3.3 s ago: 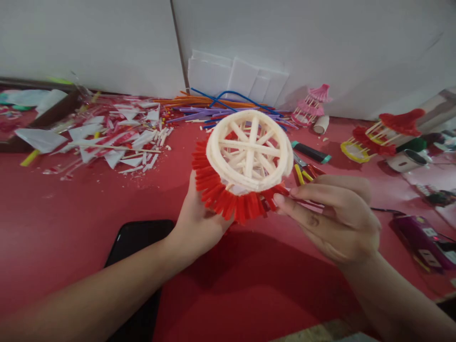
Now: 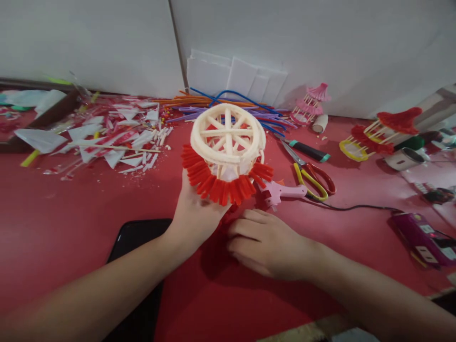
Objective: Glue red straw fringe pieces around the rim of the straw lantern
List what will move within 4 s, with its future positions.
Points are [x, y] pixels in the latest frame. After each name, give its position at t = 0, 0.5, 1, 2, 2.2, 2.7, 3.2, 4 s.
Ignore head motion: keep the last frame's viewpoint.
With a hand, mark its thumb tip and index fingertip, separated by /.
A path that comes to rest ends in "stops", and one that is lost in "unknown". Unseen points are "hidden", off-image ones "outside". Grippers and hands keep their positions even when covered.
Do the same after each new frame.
cream lantern with red fringe: hidden hidden hidden [242, 168] [242, 168] [243, 168] [246, 170] [251, 171]
short red fringe piece: hidden [234, 240] [279, 212] [273, 202] [272, 202] hidden hidden hidden
right hand: [235, 252]/[232, 253] [251, 249]/[236, 250] [288, 234]/[281, 229] [276, 207]/[271, 217] [281, 209]/[270, 214] [277, 218]/[274, 207] [278, 208]/[271, 212] [290, 219]/[284, 200]

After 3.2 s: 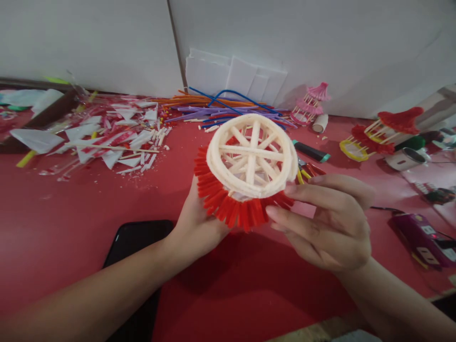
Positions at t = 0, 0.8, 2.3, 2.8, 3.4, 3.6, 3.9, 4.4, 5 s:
cream lantern with red fringe: [247, 171] [251, 171] [260, 178] [259, 177] [262, 179] [264, 180] [267, 184] [272, 186] [257, 181]
left hand: [266, 217]/[252, 157] [265, 220]/[253, 171] [262, 222]/[273, 197] [262, 221]/[269, 187] [264, 223]/[274, 200] [264, 225]/[273, 195] [268, 227]/[280, 196] [267, 230]/[274, 181] [259, 221]/[229, 163]
right hand: [279, 209]/[272, 213] [291, 220]/[285, 202] [273, 225]/[274, 239] [292, 233]/[285, 219] [278, 231]/[275, 241] [274, 234]/[271, 244] [273, 239]/[267, 253] [278, 234]/[266, 253] [304, 193]/[303, 175]

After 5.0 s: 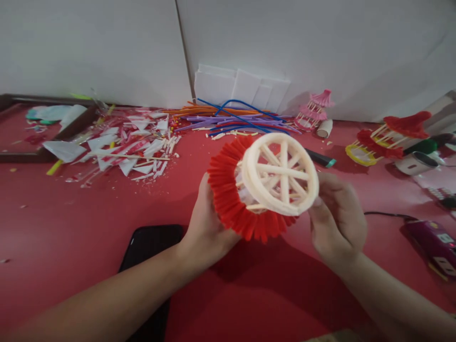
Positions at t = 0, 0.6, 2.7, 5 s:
pink hot glue gun: hidden hidden [279, 196] [311, 236]
right hand: [310, 198]/[308, 181] [306, 195]/[298, 180] [299, 204]/[285, 191] [302, 226]/[298, 227]

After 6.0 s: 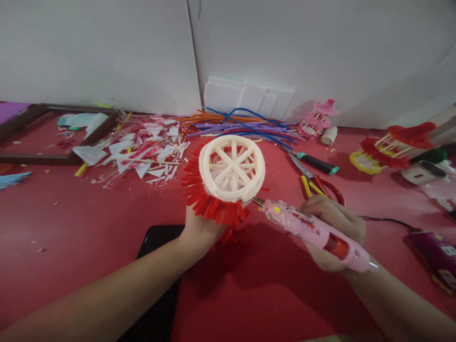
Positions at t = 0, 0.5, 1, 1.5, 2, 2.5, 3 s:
cream lantern with red fringe: hidden [222, 175] [217, 162] [217, 162] [231, 168] [235, 174] [232, 165]
pink hot glue gun: [315, 234] [315, 232] [293, 211] [278, 197] [290, 201] stops

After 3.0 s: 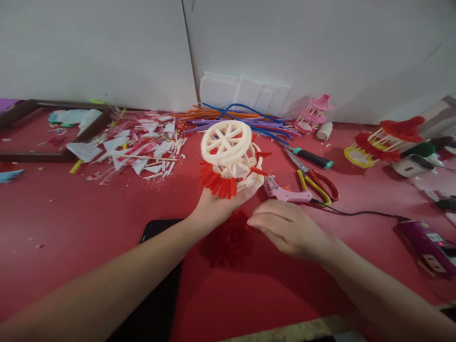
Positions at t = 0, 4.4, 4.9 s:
pink hot glue gun: [285, 193] [313, 221] [310, 217]
short red fringe piece: [247, 225] hidden [235, 200]
right hand: [262, 223]/[249, 227] [304, 214]/[302, 206] [304, 211]/[303, 208]

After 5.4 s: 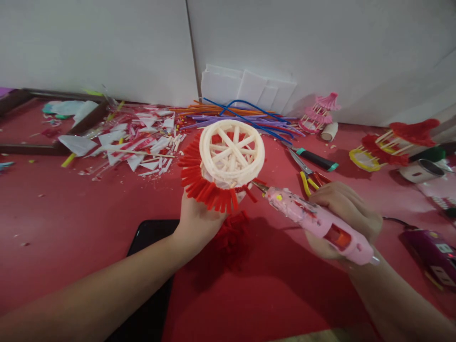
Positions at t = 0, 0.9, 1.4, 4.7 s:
cream lantern with red fringe: [224, 165] [213, 156] [216, 158] [234, 174]
pink hot glue gun: [319, 224] [280, 193] [280, 193] [278, 199]
short red fringe piece: [234, 199] [224, 186] [226, 188] [241, 206]
left hand: [244, 193]/[230, 166] [240, 184]/[232, 170] [241, 184]/[235, 172] [216, 177]/[217, 161]
right hand: [311, 214]/[311, 214] [254, 240]/[244, 236] [255, 230]/[247, 224] [293, 204]/[280, 191]

